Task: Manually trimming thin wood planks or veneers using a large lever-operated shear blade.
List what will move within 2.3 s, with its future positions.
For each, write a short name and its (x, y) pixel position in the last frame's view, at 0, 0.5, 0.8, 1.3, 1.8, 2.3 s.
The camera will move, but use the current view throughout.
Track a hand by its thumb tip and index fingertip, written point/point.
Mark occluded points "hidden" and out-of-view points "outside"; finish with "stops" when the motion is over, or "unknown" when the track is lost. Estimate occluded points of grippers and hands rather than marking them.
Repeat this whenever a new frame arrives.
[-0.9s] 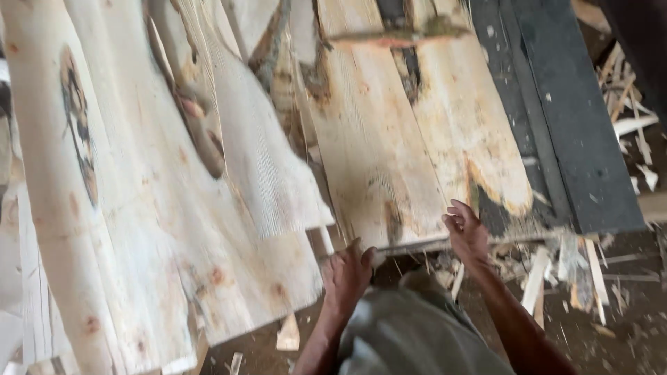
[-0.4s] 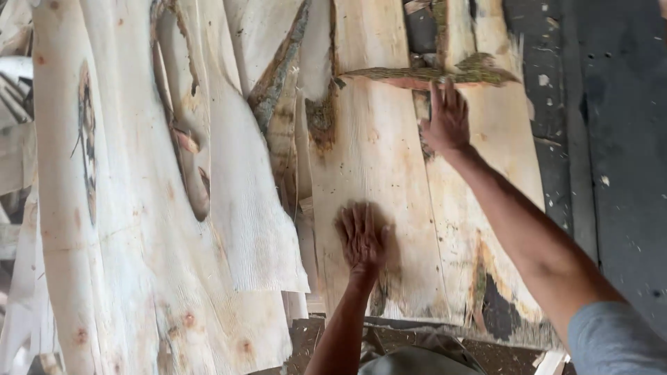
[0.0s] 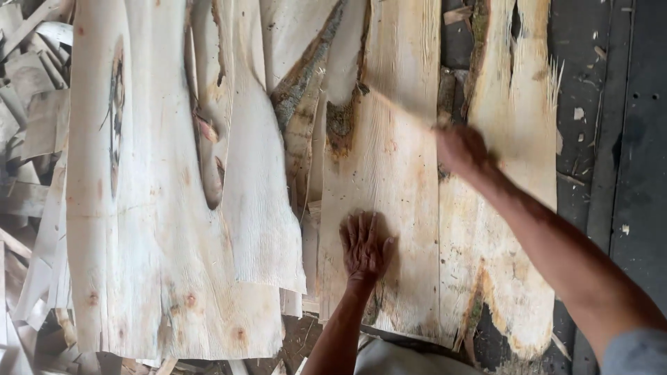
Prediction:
narrow bark-edged veneer scrap: (438, 129) (445, 221) (424, 130) (398, 129) (397, 74) (408, 68)
right hand: (445, 136)/(442, 129) (451, 223)/(453, 215) (426, 132)/(422, 140) (402, 118)/(412, 110) (391, 58)/(408, 27) (349, 130)/(350, 108)

